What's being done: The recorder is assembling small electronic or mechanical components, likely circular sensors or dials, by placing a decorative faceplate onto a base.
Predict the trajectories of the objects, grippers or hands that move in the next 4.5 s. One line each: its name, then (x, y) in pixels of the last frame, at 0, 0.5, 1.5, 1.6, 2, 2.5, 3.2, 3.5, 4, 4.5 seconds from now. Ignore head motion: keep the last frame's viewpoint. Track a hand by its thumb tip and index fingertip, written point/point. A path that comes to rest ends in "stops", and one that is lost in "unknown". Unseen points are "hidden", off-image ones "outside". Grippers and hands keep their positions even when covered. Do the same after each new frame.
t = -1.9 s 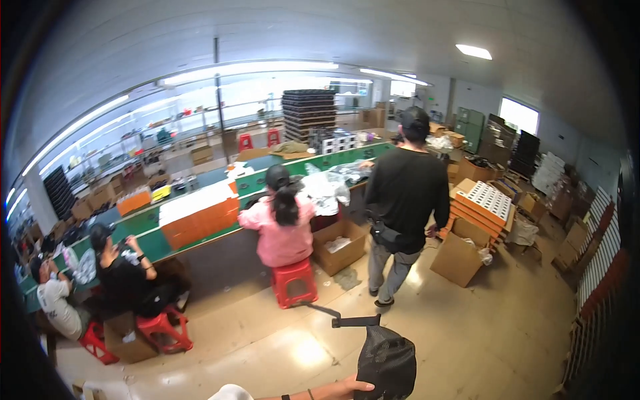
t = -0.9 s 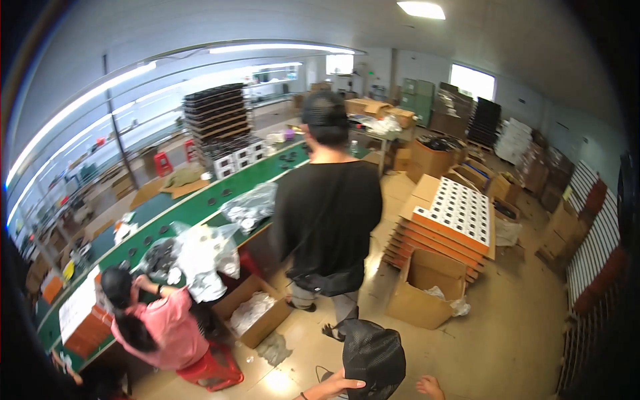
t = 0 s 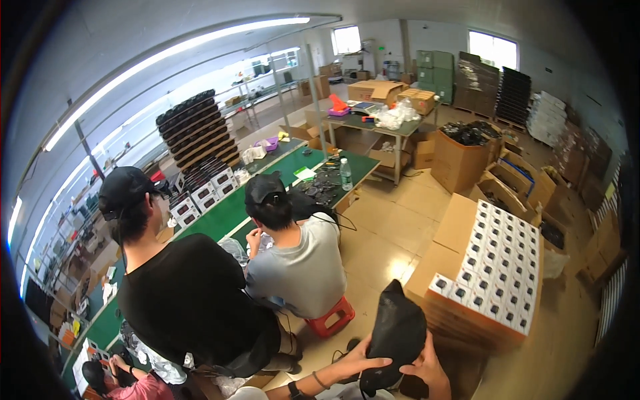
black waist bag: (396, 335) (398, 214) (384, 152) (379, 153) (364, 156) (364, 162) (357, 164) stops
clear water bottle: (346, 174) (346, 174) (346, 174) (346, 174) (346, 166) (348, 160) stops
left hand: (390, 361)/(386, 336) (400, 225)/(395, 222) (357, 178)/(342, 182) (355, 178)/(338, 181) (354, 169)/(345, 167) (355, 163)/(345, 160) (325, 180)/(323, 182) (300, 217)/(297, 219) (277, 224)/(262, 232) (282, 210)/(269, 219)
right hand: (405, 366)/(419, 327) (414, 237)/(407, 235) (394, 155)/(391, 160) (388, 157)/(386, 162) (371, 160)/(370, 161) (375, 166)/(373, 167) (369, 161)/(367, 159) (363, 143)/(362, 144) (383, 159)/(384, 161) (348, 166)/(347, 168)

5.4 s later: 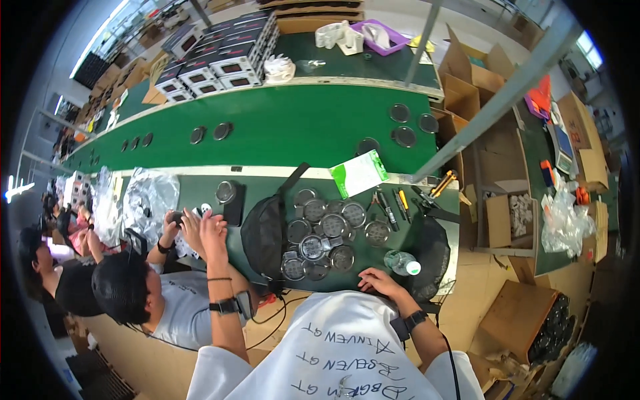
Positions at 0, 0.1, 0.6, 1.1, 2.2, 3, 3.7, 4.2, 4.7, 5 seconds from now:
left hand: (215, 218)/(217, 212) (256, 221)/(256, 211) (359, 209)/(354, 191) (356, 227)/(348, 205) (321, 268)/(314, 259) (299, 269)/(297, 261) (324, 302)/(322, 301) (335, 327)/(336, 323) (343, 343)/(349, 346) (344, 336)/(349, 336)
right hand: (364, 277)/(360, 277) (365, 276)/(361, 276) (366, 275)/(361, 275) (374, 269)/(368, 274) (379, 263)/(373, 265) (382, 330)/(381, 317) (425, 361)/(431, 345) (469, 374)/(450, 354) (495, 351)/(484, 342) (536, 331)/(527, 337)

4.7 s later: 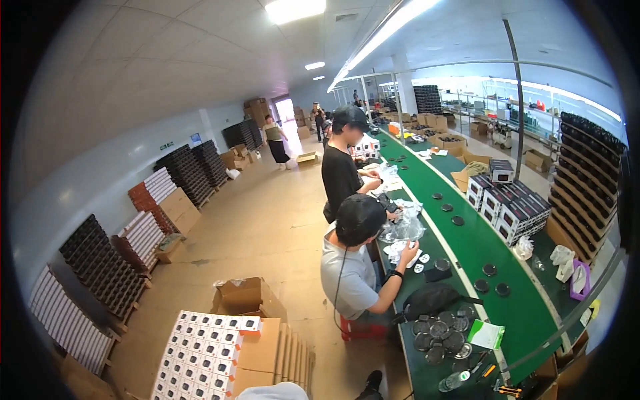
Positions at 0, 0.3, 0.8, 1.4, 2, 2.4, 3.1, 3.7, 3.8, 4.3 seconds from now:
white round backing sheet: hidden hidden hidden hidden hidden (433, 369) (453, 354) (458, 361) (456, 364) (452, 363)
left hand: (338, 386)/(334, 392) (346, 387)/(344, 392) (349, 382)/(349, 384) (338, 387)/(339, 392) (390, 390)/(395, 388) (424, 379)/(435, 366) (448, 360)/(457, 350) (453, 365)/(465, 354) stops

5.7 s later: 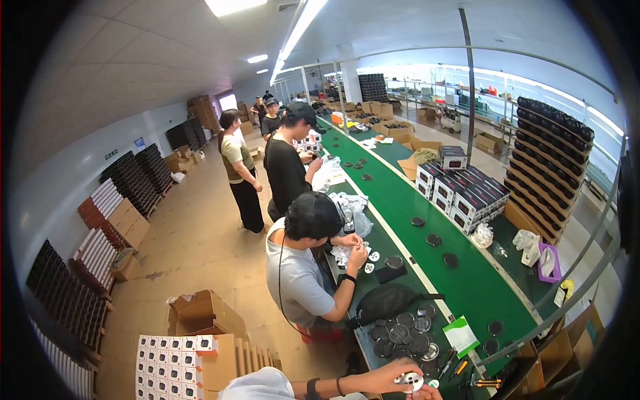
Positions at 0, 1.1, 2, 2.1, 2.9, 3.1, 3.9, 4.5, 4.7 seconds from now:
white round backing sheet: (410, 381) (393, 386) (396, 372) stops
black round adhesive pad: hidden (443, 399) (465, 398) (465, 398) (471, 367) (466, 374) (460, 386) (468, 377) (468, 378)
dark round plastic base: hidden (402, 359) (406, 357) (421, 343) (452, 355) (459, 358) (474, 373) stops
left hand: (412, 386)/(421, 376) (385, 384)/(387, 384) (404, 359)/(406, 349) (411, 355)/(417, 340) (424, 356)/(429, 347) (422, 366)/(427, 356) (425, 384)/(432, 379) (421, 389)/(427, 378) (422, 388)/(426, 378)
right hand: (416, 393)/(422, 387) outside outside outside (441, 396)/(456, 387) (442, 396)/(452, 389) outside/(449, 399) (451, 398)/(461, 389) (451, 397)/(460, 392)

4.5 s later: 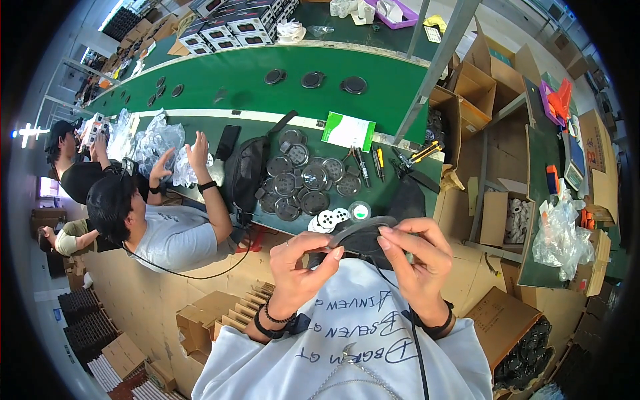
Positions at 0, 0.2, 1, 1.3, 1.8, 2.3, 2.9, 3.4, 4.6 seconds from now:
black round adhesive pad: (362, 240) (362, 241) (372, 210) (337, 84) (349, 78) (349, 78) (349, 78) (349, 78) hidden
dark round plastic base: (364, 231) (364, 233) (366, 212) (337, 86) (349, 78) (349, 78) (349, 78) (349, 78) hidden
white round backing sheet: hidden hidden hidden hidden (327, 219) (327, 218) (338, 218) (326, 216) (327, 232)
left hand: (338, 253)/(328, 240) (339, 252)/(328, 241) (328, 215)/(328, 207) (322, 118)/(324, 119) (306, 200)/(303, 197) (332, 220)/(324, 211) (339, 228)/(335, 209) (330, 223)/(326, 209) (335, 239)/(334, 210)
right hand: (384, 241)/(384, 229) (383, 241)/(389, 230) (383, 216)/(382, 202) (405, 220)/(401, 211) (420, 214)/(417, 210) (355, 196)/(354, 176) (377, 177)/(385, 162) (409, 188)/(413, 180) (348, 227)/(346, 213)

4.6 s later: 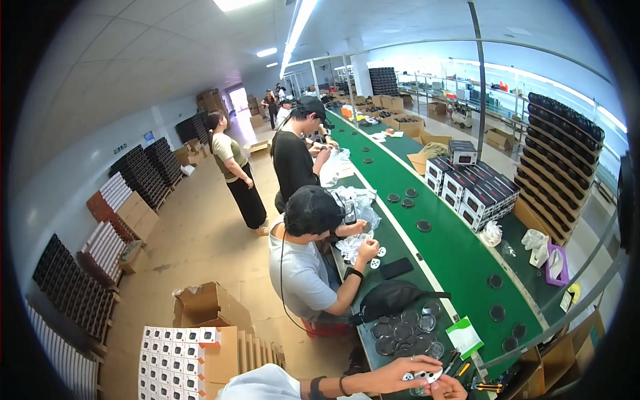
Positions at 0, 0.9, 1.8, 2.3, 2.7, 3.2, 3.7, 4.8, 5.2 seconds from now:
white round backing sheet: (428, 375) hidden (419, 378) (400, 374) (398, 373) (398, 373) hidden hidden hidden
black round adhesive pad: hidden hidden hidden outside outside outside (447, 389) (448, 394) (450, 394)
dark round plastic base: hidden hidden hidden hidden (422, 348) (441, 343) (445, 355) (454, 384) (455, 389)
left hand: (425, 382)/(441, 368) (419, 390)/(425, 386) (408, 376)/(407, 375) (398, 370)/(403, 368) (422, 359)/(428, 348) (438, 348)/(445, 336) (435, 360)/(448, 342) (434, 382)/(441, 376) (434, 384)/(442, 378)
right hand: (434, 383)/(440, 375) (422, 390)/(437, 387) (420, 396)/(422, 397) outside outside outside (449, 399)/(461, 391) outside outside/(460, 399)

